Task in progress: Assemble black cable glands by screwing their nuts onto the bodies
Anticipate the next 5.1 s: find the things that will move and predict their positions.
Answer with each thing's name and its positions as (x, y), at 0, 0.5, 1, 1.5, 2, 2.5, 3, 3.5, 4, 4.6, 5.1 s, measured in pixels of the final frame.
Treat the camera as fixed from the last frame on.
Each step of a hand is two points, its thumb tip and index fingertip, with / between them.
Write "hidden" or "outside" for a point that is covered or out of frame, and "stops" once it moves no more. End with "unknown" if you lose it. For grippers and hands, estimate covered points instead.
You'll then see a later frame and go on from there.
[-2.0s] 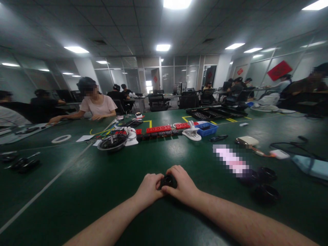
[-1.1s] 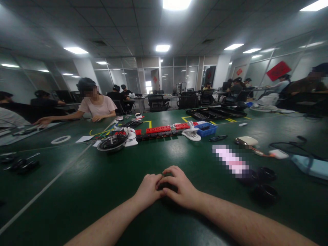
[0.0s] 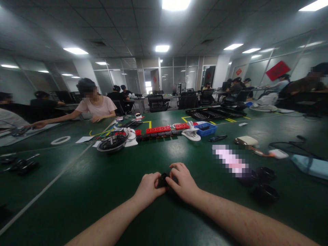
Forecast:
right hand: (168, 179)/(171, 181) (168, 177)/(166, 177) (162, 196)/(164, 181) (165, 188)/(163, 176) (165, 188)/(164, 180) (166, 191)/(160, 185) (167, 185)/(166, 188) (168, 179)/(170, 182) (167, 179)/(171, 180) (166, 184)/(168, 173) (165, 186)/(167, 176)

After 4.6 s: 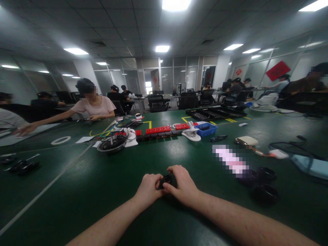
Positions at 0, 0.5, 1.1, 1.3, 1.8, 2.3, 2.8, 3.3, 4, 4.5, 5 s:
right hand: (166, 185)/(168, 173) (165, 187)/(167, 176) (167, 189)/(161, 180) (167, 188)/(161, 182) (168, 186)/(163, 187) (169, 180)/(171, 184) (171, 172)/(169, 176) (163, 190)/(167, 177) (167, 191)/(161, 187) (169, 187)/(167, 189) (168, 178)/(171, 179)

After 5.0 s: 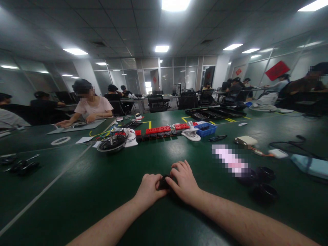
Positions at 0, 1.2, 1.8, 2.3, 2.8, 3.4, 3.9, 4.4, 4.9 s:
right hand: (167, 178)/(171, 179) (168, 186)/(162, 180) (168, 191)/(160, 189) (172, 179)/(172, 186) (164, 187)/(169, 175) (166, 186)/(169, 179) (169, 188)/(163, 180) (167, 193)/(164, 193) (171, 181)/(171, 186)

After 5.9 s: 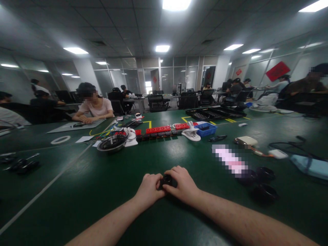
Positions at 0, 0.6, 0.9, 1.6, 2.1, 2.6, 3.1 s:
black cable gland nut: (169, 180) (176, 169) (179, 169) (178, 174) stops
black cable gland body: (163, 186) (165, 184) (161, 178) (162, 178) (162, 178) (162, 178) hidden
left hand: (165, 190)/(159, 188) (169, 190)/(163, 186) (164, 183)/(159, 180) (165, 184)/(159, 181) (166, 183)/(160, 181) (167, 186)/(161, 175) (168, 185)/(160, 162)
right hand: (166, 186)/(165, 177) (175, 172)/(175, 161) (179, 175)/(175, 162) (177, 180)/(174, 173) (176, 180)/(175, 172) (171, 182)/(171, 164) (165, 189)/(161, 184)

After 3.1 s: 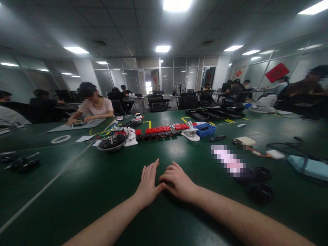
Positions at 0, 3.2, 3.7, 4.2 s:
left hand: (167, 183)/(159, 161) (166, 179)/(163, 167) (182, 179)/(178, 168) (181, 181)/(178, 171)

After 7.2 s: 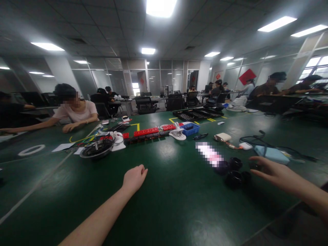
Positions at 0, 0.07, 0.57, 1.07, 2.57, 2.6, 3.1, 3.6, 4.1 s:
black cable gland nut: (254, 166) (252, 166) (245, 173) hidden hidden hidden hidden hidden hidden
assembled black cable gland: (222, 167) (222, 167) (222, 167) (222, 167) (164, 176) (162, 175) (148, 164) (145, 161) (143, 159)
left hand: (147, 169)/(144, 175) (147, 169)/(144, 175) (147, 169)/(144, 175) (148, 169)/(144, 175) (147, 168)/(144, 173) (147, 167)/(144, 173) (148, 168)/(142, 158) (146, 168)/(137, 157) (148, 169)/(140, 162)
right hand: (253, 168)/(251, 159) (250, 170)/(247, 162) (252, 179)/(239, 167) unknown

